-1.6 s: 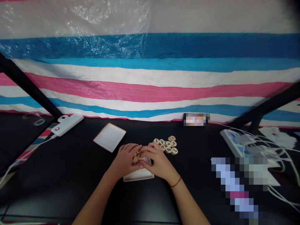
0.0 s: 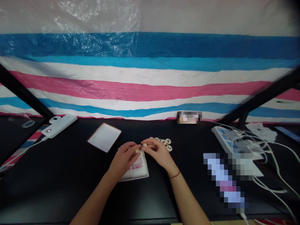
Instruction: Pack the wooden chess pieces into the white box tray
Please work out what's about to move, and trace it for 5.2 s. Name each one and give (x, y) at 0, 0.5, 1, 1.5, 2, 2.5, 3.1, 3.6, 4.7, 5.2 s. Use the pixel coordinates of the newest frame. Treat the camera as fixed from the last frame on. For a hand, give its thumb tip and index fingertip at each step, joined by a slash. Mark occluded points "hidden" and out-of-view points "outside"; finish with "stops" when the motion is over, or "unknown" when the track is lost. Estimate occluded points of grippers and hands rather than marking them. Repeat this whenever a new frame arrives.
round wooden chess piece, red character: (138, 151) (140, 158) (137, 156) (135, 157) stops
round wooden chess piece, red character: (145, 145) (147, 146) (144, 153) (141, 155) (142, 154) (140, 156) stops
round wooden chess piece, black character: (151, 140) (151, 140) (151, 140) (151, 140) (151, 140) (151, 140) (151, 140) (151, 141) (121, 162) (120, 167)
round wooden chess piece, black character: hidden hidden hidden hidden hidden hidden hidden hidden (127, 154) (135, 150)
left hand: (138, 153)/(140, 147) (141, 161)/(142, 160) (139, 158)/(140, 155) (137, 159)/(138, 154) (138, 158)/(139, 152) (135, 160)/(138, 148) (134, 160)/(140, 149) (128, 161)/(131, 145) (122, 164)/(124, 158) (121, 172)/(123, 172)
right hand: (142, 148)/(143, 143) (147, 148)/(144, 143) (145, 155)/(142, 152) (142, 159)/(140, 155) (144, 158)/(141, 154) (142, 160)/(141, 159) (142, 159)/(141, 158) (148, 144)/(147, 142) (124, 156)/(126, 152) (133, 151)/(134, 148)

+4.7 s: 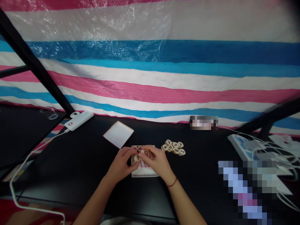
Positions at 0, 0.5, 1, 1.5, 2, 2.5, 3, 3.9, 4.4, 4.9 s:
round wooden chess piece, black character: (142, 152) (151, 149) (138, 163) (137, 163) (135, 162) (136, 162) (142, 158) stops
round wooden chess piece, black character: (168, 142) (168, 142) (168, 142) (168, 142) (168, 142) (168, 141) (167, 139) (146, 148) (141, 156) (142, 156)
left hand: (137, 160)/(139, 155) (135, 168)/(137, 168) (132, 158)/(135, 157) (131, 157)/(136, 155) (135, 163)/(138, 153) (136, 164)/(141, 148) (137, 166)/(142, 149) (144, 153)/(147, 142) (143, 157)/(145, 155) (144, 159)/(144, 160)
right hand: (140, 153)/(141, 150) (148, 150)/(149, 147) (139, 165)/(134, 161) (140, 165)/(138, 165) (145, 158)/(142, 158) (152, 150)/(150, 144) (165, 140)/(165, 138) (145, 147)/(146, 137) (154, 142)/(155, 137) (152, 150)/(151, 144)

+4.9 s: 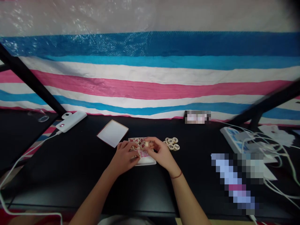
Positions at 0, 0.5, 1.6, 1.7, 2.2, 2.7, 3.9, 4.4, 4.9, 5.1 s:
round wooden chess piece, black character: (147, 144) (138, 154) (139, 152) (139, 152) (139, 152) (139, 152) hidden hidden hidden hidden
round wooden chess piece, black character: (169, 140) (169, 140) hidden hidden (170, 137) (168, 135) (145, 151) (139, 152) stops
round wooden chess piece, black character: hidden hidden hidden hidden hidden hidden (154, 143) (146, 153) stops
left hand: (138, 156)/(138, 157) (131, 154)/(138, 144) (136, 153)/(140, 143) (137, 153)/(140, 143) (137, 154)/(140, 143) (137, 153)/(139, 142) (146, 156)/(145, 157) (139, 154)/(143, 149) (139, 157)/(143, 144) (138, 156)/(143, 143)
right hand: (145, 148)/(145, 142) (140, 157)/(136, 153) (171, 139)/(170, 137) (170, 139)/(169, 137) (166, 138)/(165, 137) (166, 137)/(164, 133) (152, 143)/(152, 140) (145, 156)/(143, 152) (146, 157)/(142, 159) (147, 156)/(144, 154)

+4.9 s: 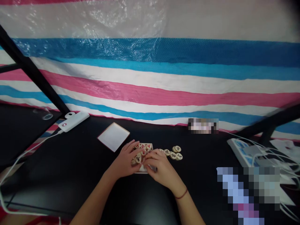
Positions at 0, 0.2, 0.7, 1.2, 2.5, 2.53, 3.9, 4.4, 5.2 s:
round wooden chess piece, black character: (177, 149) (177, 149) (177, 149) hidden (141, 155) (141, 156) (145, 158) hidden hidden
round wooden chess piece, black character: hidden hidden hidden hidden (156, 147) (159, 146) (155, 156) (152, 160) (151, 158)
left hand: (139, 164)/(144, 150) (138, 162)/(144, 149) (137, 163)/(144, 150) (137, 163)/(144, 150) (142, 158)/(145, 154) (143, 159)/(145, 154) (148, 159)/(150, 156) (143, 154)/(145, 148) (143, 162)/(148, 150)
right hand: (147, 164)/(142, 167) (147, 164)/(144, 162) (149, 163)/(145, 161) (165, 147)/(165, 144) (154, 149)/(155, 145) (156, 148)/(157, 144) (154, 158)/(150, 155) (152, 162)/(148, 158) (152, 162)/(150, 162)

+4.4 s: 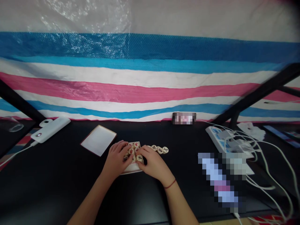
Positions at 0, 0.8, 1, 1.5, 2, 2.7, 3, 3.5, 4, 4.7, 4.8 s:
round wooden chess piece, black character: (148, 148) (148, 148) (148, 148) (149, 148) (131, 153) (112, 161) (110, 159) (108, 157) (118, 172) stops
round wooden chess piece, black character: hidden hidden hidden hidden (134, 153) (140, 148) (140, 148) (140, 147) (139, 148) (135, 153) (131, 156)
left hand: (131, 154)/(132, 147) (132, 161)/(135, 149) (132, 161)/(135, 148) (132, 159)/(134, 148) (129, 157)/(132, 149) (113, 164)/(114, 161) (111, 161)/(113, 158) (111, 159)/(112, 152) (120, 172)/(122, 169) stops
right hand: (139, 160)/(135, 157) (140, 161)/(137, 160) (141, 156)/(141, 158) (150, 152)/(145, 145) (131, 157)/(131, 149) (138, 151)/(139, 145) (137, 151)/(138, 146) (138, 150)/(139, 145) (137, 151)/(138, 146) (132, 157)/(133, 150) (128, 161)/(129, 153)

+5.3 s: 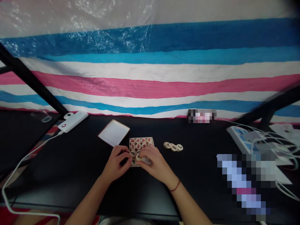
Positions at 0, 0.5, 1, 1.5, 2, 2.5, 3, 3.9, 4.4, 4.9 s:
round wooden chess piece, black character: (138, 157) (133, 162) stops
round wooden chess piece, black character: (167, 145) (167, 145) (167, 145) (167, 145) (168, 145) (152, 145) (142, 153) (133, 148) stops
round wooden chess piece, black character: hidden hidden hidden hidden hidden (155, 145) (147, 150) (153, 145) (152, 146) (151, 147)
left hand: (130, 158)/(132, 158) (130, 157)/(132, 158) (131, 160)/(134, 159) (135, 163)/(139, 158) (134, 161)/(139, 156) (139, 155)/(144, 148) (140, 155)/(142, 151) (133, 150)/(135, 144) stops
right hand: (138, 162)/(139, 160) (134, 166)/(135, 165) (135, 165)/(135, 163) (164, 144)/(163, 137) (166, 147)/(163, 143) (152, 148)/(152, 142) (145, 154)/(144, 148) (151, 147)/(150, 143) (150, 148)/(149, 144) (149, 149)/(148, 145)

